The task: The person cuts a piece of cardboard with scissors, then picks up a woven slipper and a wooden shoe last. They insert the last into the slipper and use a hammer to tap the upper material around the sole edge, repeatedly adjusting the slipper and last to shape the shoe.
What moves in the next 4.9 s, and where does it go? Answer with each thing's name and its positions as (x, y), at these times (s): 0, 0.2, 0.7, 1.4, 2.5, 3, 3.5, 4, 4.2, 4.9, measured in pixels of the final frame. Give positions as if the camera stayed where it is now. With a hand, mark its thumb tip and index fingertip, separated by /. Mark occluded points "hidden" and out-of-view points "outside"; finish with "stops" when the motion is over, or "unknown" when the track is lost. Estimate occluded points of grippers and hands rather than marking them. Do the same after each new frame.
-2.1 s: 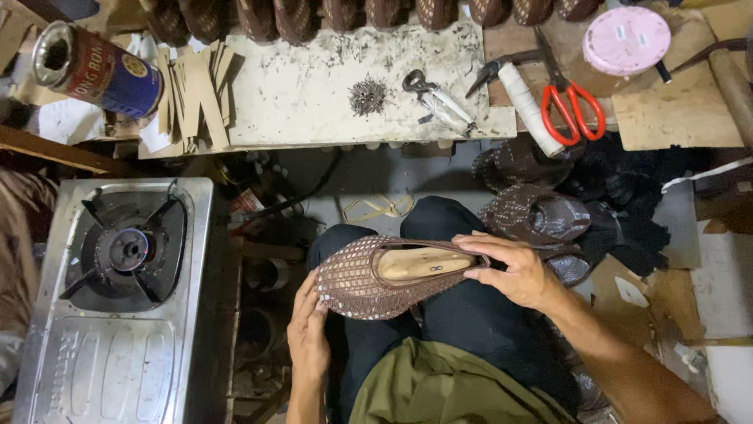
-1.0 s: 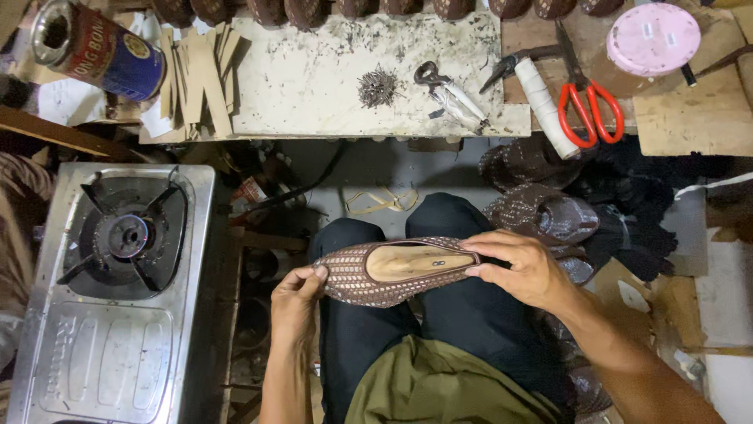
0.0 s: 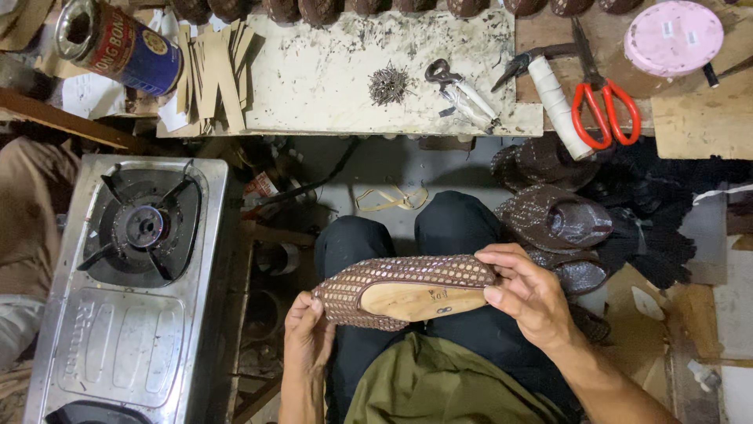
brown woven slipper: (382, 283) (386, 284) (399, 276) (413, 283) (345, 269) (373, 274) (370, 283) (374, 270) (376, 278) (366, 281)
wooden shoe last: (414, 302) (417, 308) (455, 264) (462, 242) (352, 270) (393, 243) (422, 275) (434, 276) (430, 278) (416, 275)
left hand: (315, 302)/(318, 304) (315, 301)/(317, 303) (345, 281)/(344, 288) (376, 292)/(379, 296) (285, 249)/(295, 238) (292, 277)/(302, 247) (315, 297)/(324, 275) (336, 280)/(351, 270) (312, 275)/(343, 261) (326, 265)/(327, 266)
right hand: (492, 293)/(480, 260) (496, 306)/(483, 269) (533, 243)/(509, 214) (413, 304)/(416, 279) (425, 299)/(422, 281) (459, 270)/(443, 247) (481, 291)/(474, 261) (510, 295)/(508, 265) (497, 304)/(490, 274) (482, 289)/(479, 266)

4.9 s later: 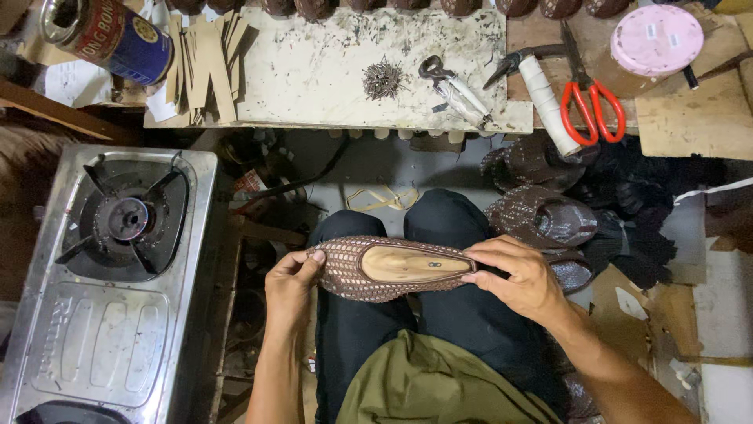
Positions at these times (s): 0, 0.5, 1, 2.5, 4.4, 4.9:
brown woven slipper: (359, 271) (384, 275) (382, 286) (419, 273) (393, 300) (381, 292)
wooden shoe last: (409, 265) (403, 297) (402, 311) (468, 252) (396, 313) (384, 304)
left hand: (318, 255)/(319, 257) (305, 286)/(307, 289) (306, 300)/(306, 304) (364, 265)/(365, 271) (371, 272)/(373, 253) (356, 265)/(358, 247)
right hand: (474, 278)/(471, 255) (476, 314)/(475, 265) (478, 316)/(475, 278) (529, 236)/(525, 225) unknown

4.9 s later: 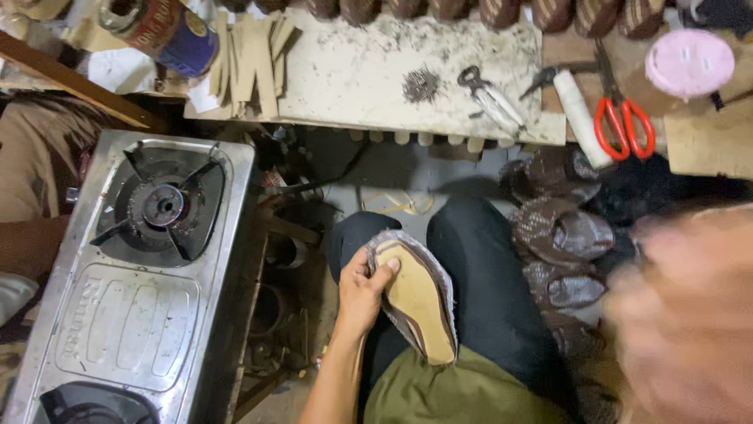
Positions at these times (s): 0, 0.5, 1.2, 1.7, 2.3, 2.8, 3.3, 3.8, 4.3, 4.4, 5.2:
brown woven slipper: (418, 290) (426, 279) (449, 326) (457, 336) (459, 344) (457, 358) (454, 334) (427, 311) (416, 312) (405, 322) (399, 334)
wooden shoe last: (420, 302) (426, 290) (452, 339) (459, 353) (461, 357) (459, 372) (453, 344) (428, 318) (442, 280) (421, 303) (421, 325)
white-handled lasting pincers: (491, 99) (488, 84) (479, 310) (486, 315) (494, 341) (486, 339) outside (527, 400) outside stops
left hand: (395, 262)/(396, 246) (409, 254)/(408, 233) (449, 300)/(446, 271) (454, 313)/(450, 274) (452, 303)/(461, 284) (446, 317)/(449, 290) (434, 323)/(436, 274) (394, 283)/(386, 246) (347, 309)/(373, 273) (356, 312)/(382, 283) (371, 322)/(382, 296)

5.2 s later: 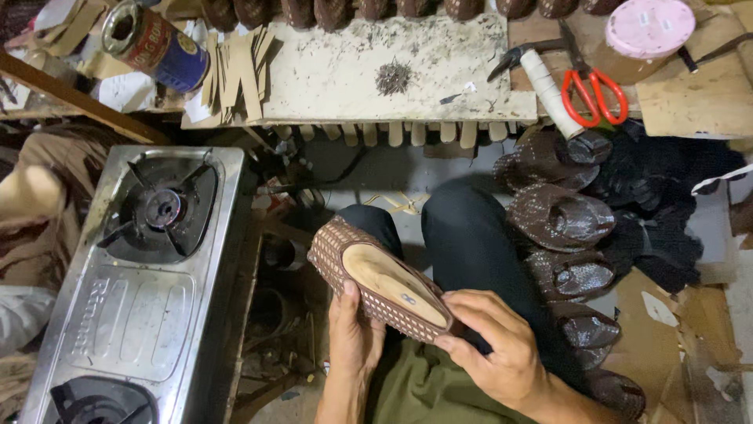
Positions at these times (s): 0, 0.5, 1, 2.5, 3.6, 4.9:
brown woven slipper: (371, 292) (380, 283) (420, 308) (440, 313) (411, 243) (403, 235)
wooden shoe last: (393, 283) (403, 280) (435, 372) (449, 379) (441, 238) (366, 255)
white-handled lasting pincers: (492, 367) (492, 367) (492, 367) (492, 367) (503, 345) (457, 228)
left hand: (345, 284)/(359, 263) (353, 280)/(367, 259) (394, 346)/(415, 307) (391, 313)/(479, 309) (449, 271)/(431, 239) (448, 258)/(433, 236)
right hand: (445, 336)/(449, 303) (466, 330)/(451, 286) (473, 335)/(457, 309) (488, 309)/(485, 309) (514, 358)/(510, 325) (469, 243)/(474, 237)

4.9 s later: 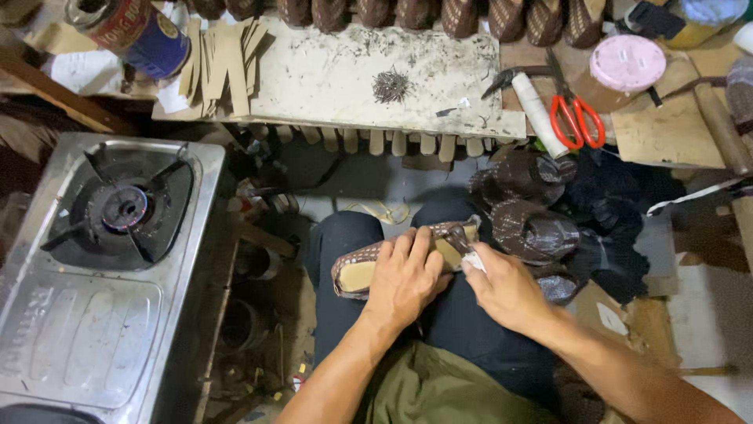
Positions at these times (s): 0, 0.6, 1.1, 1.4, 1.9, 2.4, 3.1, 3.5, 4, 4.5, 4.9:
brown woven slipper: (400, 254) (401, 261) (403, 257) (406, 254) (413, 222) (406, 246) (407, 246) (415, 241) (424, 244) (417, 236) (412, 232)
wooden shoe last: (362, 274) (363, 283) (364, 280) (365, 282) (427, 242) (397, 230) (389, 232) (389, 229) (397, 232) (390, 224) (392, 222)
white-handled lasting pincers: (469, 254) (526, 247) (478, 266) (473, 272) (499, 290) (407, 312) (399, 305) (405, 301) (430, 305) (419, 289) (422, 288)
left hand: (444, 279)/(432, 257) (448, 288)/(442, 263) (448, 285)/(438, 262) (451, 286)/(443, 259) (418, 235)/(393, 210) (364, 296)/(352, 272) (364, 300)/(354, 279) (374, 292)/(373, 264) (387, 293)/(381, 264) (378, 273)/(373, 255) (380, 265)/(372, 254)
right hand: (467, 265)/(470, 259) (499, 252)/(493, 250) (472, 264)/(480, 280) (470, 275)/(479, 290) (483, 294)/(472, 290) (407, 320)/(399, 311) (398, 312)/(394, 289) (416, 314)/(415, 299) (436, 316)/(419, 291) (427, 300)/(431, 293) (424, 300)/(423, 283)

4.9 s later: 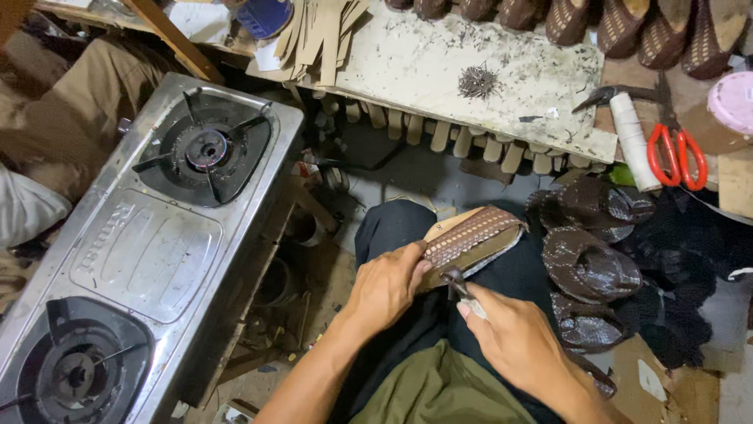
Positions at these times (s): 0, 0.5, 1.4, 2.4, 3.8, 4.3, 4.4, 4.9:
brown woven slipper: (468, 240) (468, 237) (452, 274) (467, 312) (467, 330) (478, 339) (477, 340) (476, 345)
wooden shoe last: (449, 225) (452, 224) (478, 253) (472, 313) (479, 341) (478, 365) (478, 366) (473, 370)
white-handled lasting pincers: (467, 299) (460, 290) (539, 266) (537, 324) (518, 312) (521, 316) (519, 312) (525, 329)
left hand: (428, 265)/(421, 252) (414, 281)/(417, 233) (368, 258)/(345, 207) (481, 295)/(468, 251) (488, 288)/(491, 256) (496, 308)/(491, 263) stops
right hand: (466, 311)/(468, 294) (451, 298)/(457, 293) (513, 281)/(504, 259) (526, 330)/(518, 330) (519, 326)/(518, 287) (544, 348)/(526, 299) (546, 344)/(533, 293) (531, 351)/(523, 306)

